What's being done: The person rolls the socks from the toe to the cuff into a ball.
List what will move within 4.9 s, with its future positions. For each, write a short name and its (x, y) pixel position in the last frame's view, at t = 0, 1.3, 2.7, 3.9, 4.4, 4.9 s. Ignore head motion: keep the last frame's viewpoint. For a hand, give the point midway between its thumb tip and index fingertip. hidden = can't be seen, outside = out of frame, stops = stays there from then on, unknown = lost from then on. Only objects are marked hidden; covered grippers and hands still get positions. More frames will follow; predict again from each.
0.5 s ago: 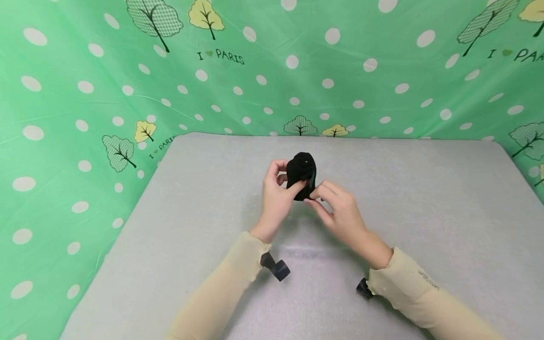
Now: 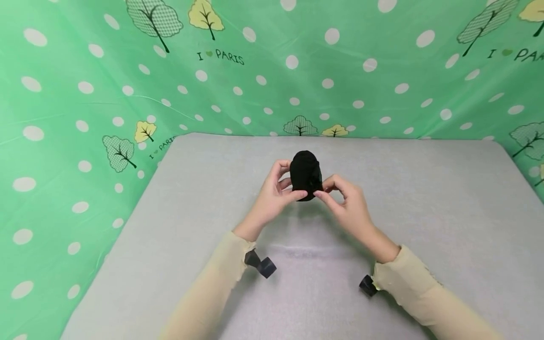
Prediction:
black rolled sock ball: (306, 175) (312, 176) (310, 187) (304, 180) (303, 180) (300, 184)
right hand: (317, 194) (328, 174) (324, 184) (319, 185) (319, 184) (312, 198)

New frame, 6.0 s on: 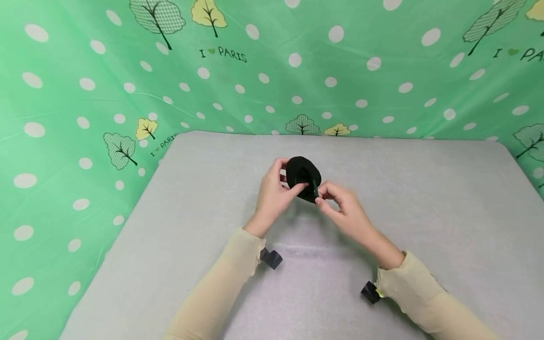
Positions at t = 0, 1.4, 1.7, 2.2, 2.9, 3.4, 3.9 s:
black rolled sock ball: (303, 178) (324, 185) (324, 185) (326, 189) (322, 188) (325, 188) (329, 184)
left hand: (298, 173) (310, 178) (317, 183) (323, 188) (322, 189) (323, 187) (326, 181)
right hand: (315, 200) (329, 172) (329, 174) (329, 178) (327, 183) (329, 189) (332, 184)

